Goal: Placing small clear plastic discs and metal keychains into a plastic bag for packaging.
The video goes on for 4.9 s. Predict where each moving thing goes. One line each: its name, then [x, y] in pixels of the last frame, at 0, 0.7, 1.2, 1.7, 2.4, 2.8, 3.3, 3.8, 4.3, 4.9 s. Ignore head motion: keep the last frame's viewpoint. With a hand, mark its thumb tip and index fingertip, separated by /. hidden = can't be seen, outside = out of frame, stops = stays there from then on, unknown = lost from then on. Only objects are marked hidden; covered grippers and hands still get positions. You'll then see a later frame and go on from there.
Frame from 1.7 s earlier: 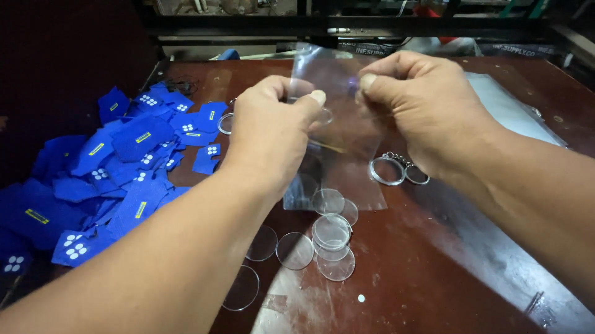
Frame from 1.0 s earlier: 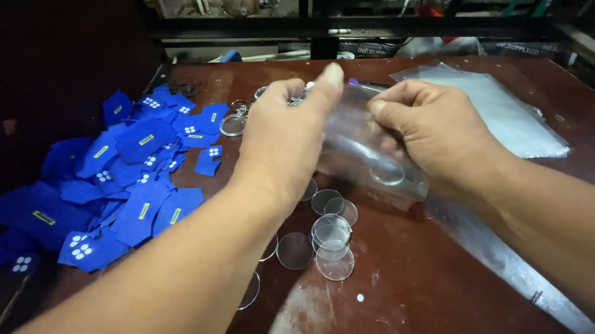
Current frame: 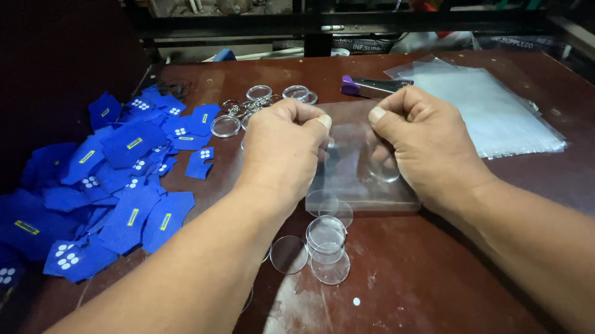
right hand: [371, 112]/[376, 125] [369, 119]/[373, 121] [370, 127]/[380, 123] [368, 123]/[379, 128] [370, 112]/[378, 128] [373, 114]/[377, 127] [378, 111]/[388, 124] [376, 115]/[385, 123] [383, 108]/[385, 122] [416, 109]/[406, 107]

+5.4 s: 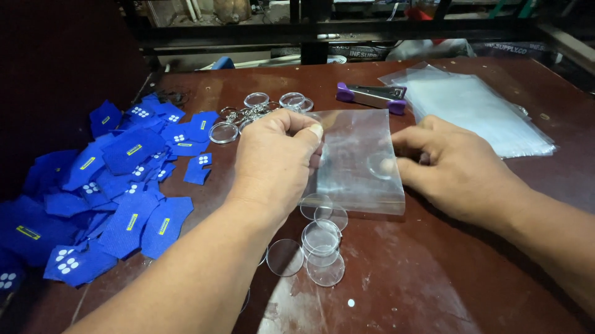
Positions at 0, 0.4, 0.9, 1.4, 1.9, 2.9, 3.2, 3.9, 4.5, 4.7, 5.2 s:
clear round keychain with metal ring: [383, 165] [401, 151] [384, 85] [345, 111] [348, 119] [358, 111] [352, 111] [365, 125] [373, 131] [374, 131] [385, 114]
left hand: [316, 134]/[321, 140] [317, 137]/[323, 138] [322, 138]/[325, 138] [322, 135]/[323, 142] [322, 135]/[331, 136] [321, 133]/[324, 138] [320, 135]/[324, 136] [315, 125]/[322, 126] [321, 124]/[322, 137] stops
right hand: [381, 164]/[378, 151] [397, 150]/[404, 145] [378, 90]/[381, 77] [341, 114]/[328, 104] [352, 120]/[338, 118] [358, 109]/[348, 110] [351, 109]/[342, 111] [379, 82]/[353, 126] [362, 110]/[361, 132] [360, 116]/[370, 136] [378, 116]/[377, 88]

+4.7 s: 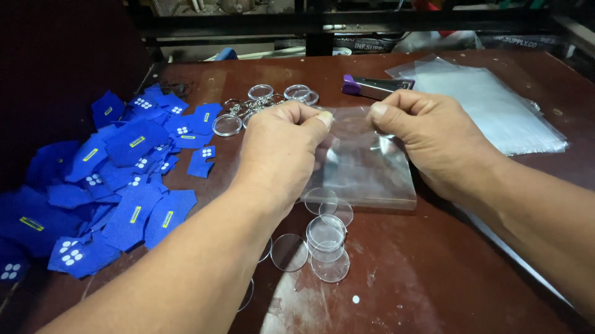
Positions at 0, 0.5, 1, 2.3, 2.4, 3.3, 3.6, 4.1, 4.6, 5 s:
clear round keychain with metal ring: [383, 124] [394, 106] [396, 92] [366, 87] [364, 87] [366, 86] [361, 104] [363, 117] stops
left hand: [328, 118]/[329, 135] [328, 122]/[331, 131] [330, 131]/[333, 135] [337, 129]/[335, 141] [336, 129]/[335, 141] [338, 122]/[331, 143] [336, 125]/[331, 141] stops
right hand: [367, 109]/[377, 130] [386, 109]/[385, 79] [399, 87]/[392, 80] [351, 90]/[346, 83] [350, 89]/[346, 82] [358, 75]/[347, 76] [353, 98]/[341, 96] [357, 113]/[344, 107] [356, 113]/[346, 110] [352, 110]/[343, 108]

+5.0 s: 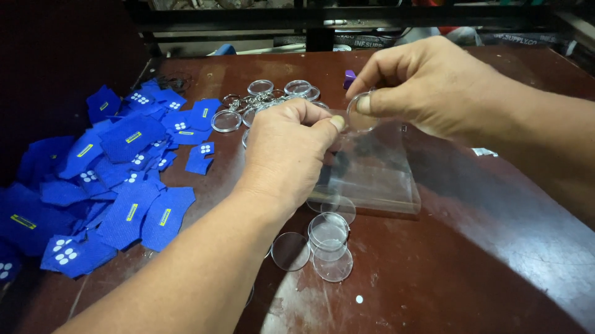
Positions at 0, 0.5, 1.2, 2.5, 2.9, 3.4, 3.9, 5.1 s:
clear plastic bag: [364, 161] [361, 162] [362, 158] [363, 149] [355, 156] [360, 150] [366, 153] [355, 128]
clear round keychain with metal ring: [364, 112] [364, 101] [401, 88] [411, 109] [413, 126] [416, 122] [418, 124] [414, 114]
left hand: [339, 122]/[339, 134] [336, 121]/[334, 135] [334, 119]/[335, 134] [324, 119]/[325, 131] [319, 133]/[321, 142] [324, 127]/[328, 134] [331, 129]/[335, 135] [313, 103]/[324, 100]
right hand: [355, 105]/[346, 103] [356, 93]/[355, 92] [394, 81]/[380, 73] [400, 117]/[404, 87] [402, 130]/[394, 123] [414, 119]/[394, 97] [413, 129]/[409, 118] [413, 107]/[400, 97]

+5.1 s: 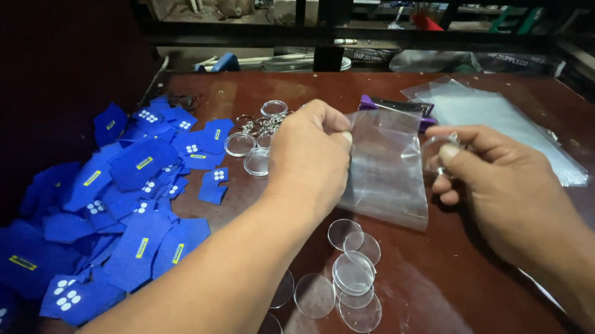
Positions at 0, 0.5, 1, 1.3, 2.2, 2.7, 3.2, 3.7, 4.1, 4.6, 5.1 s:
clear plastic bag: [381, 167] [380, 166] [379, 171] [383, 175] [383, 182] [383, 183] [382, 182] [380, 179] stops
clear round keychain with metal ring: [441, 155] [412, 122] [425, 92] [407, 114] [395, 129] [395, 128] [392, 132] [389, 138] stops
left hand: [337, 138]/[349, 136] [344, 145]/[351, 141] [342, 146]/[353, 142] [348, 149]/[355, 149] [353, 152]/[361, 155] [355, 151]/[360, 155] [354, 149]/[360, 153] [352, 144]/[357, 155] [351, 146]/[357, 156] [350, 144]/[355, 153] [349, 144]/[355, 147]
right hand: [441, 148]/[426, 136] [414, 118]/[404, 101] [423, 94]/[424, 68] [408, 106]/[415, 104] [393, 119]/[402, 125] [397, 116]/[403, 122] [393, 123]/[401, 126] [389, 125]/[397, 129] [391, 124]/[398, 129] [389, 128]/[393, 131] [386, 127]/[394, 132]

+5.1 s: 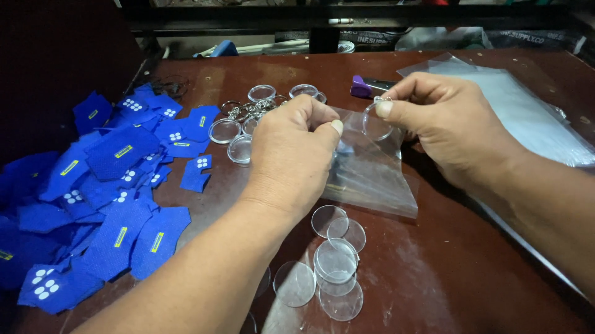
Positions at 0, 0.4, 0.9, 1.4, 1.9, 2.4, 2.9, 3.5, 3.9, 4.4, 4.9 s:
clear plastic bag: [364, 162] [365, 161] [369, 152] [371, 147] [359, 139] [357, 116] [365, 98] [367, 123] [377, 115] [386, 169] [377, 202]
clear round keychain with metal ring: [379, 121] [374, 128] [379, 89] [369, 99] [384, 149] [387, 167] [384, 164] [383, 192] [387, 188] [406, 230] [394, 253]
left hand: [334, 126]/[340, 129] [335, 120]/[338, 131] [334, 119]/[337, 115] [349, 101]/[347, 109] [358, 73]/[348, 71] [341, 35]/[326, 54] [355, 122]/[348, 129] [349, 132]/[352, 140] [362, 115]/[366, 133] [362, 149]/[366, 146] [330, 172]/[334, 168]
right hand: [374, 107]/[382, 111] [366, 120]/[362, 121] [372, 78]/[376, 73] [370, 89]/[362, 90] [380, 37]/[367, 29] [389, 52]/[391, 60] [408, 24]/[419, 23] [394, 70]/[406, 68] [422, 50]/[435, 46] [410, 126]/[419, 124] [402, 168]/[413, 162]

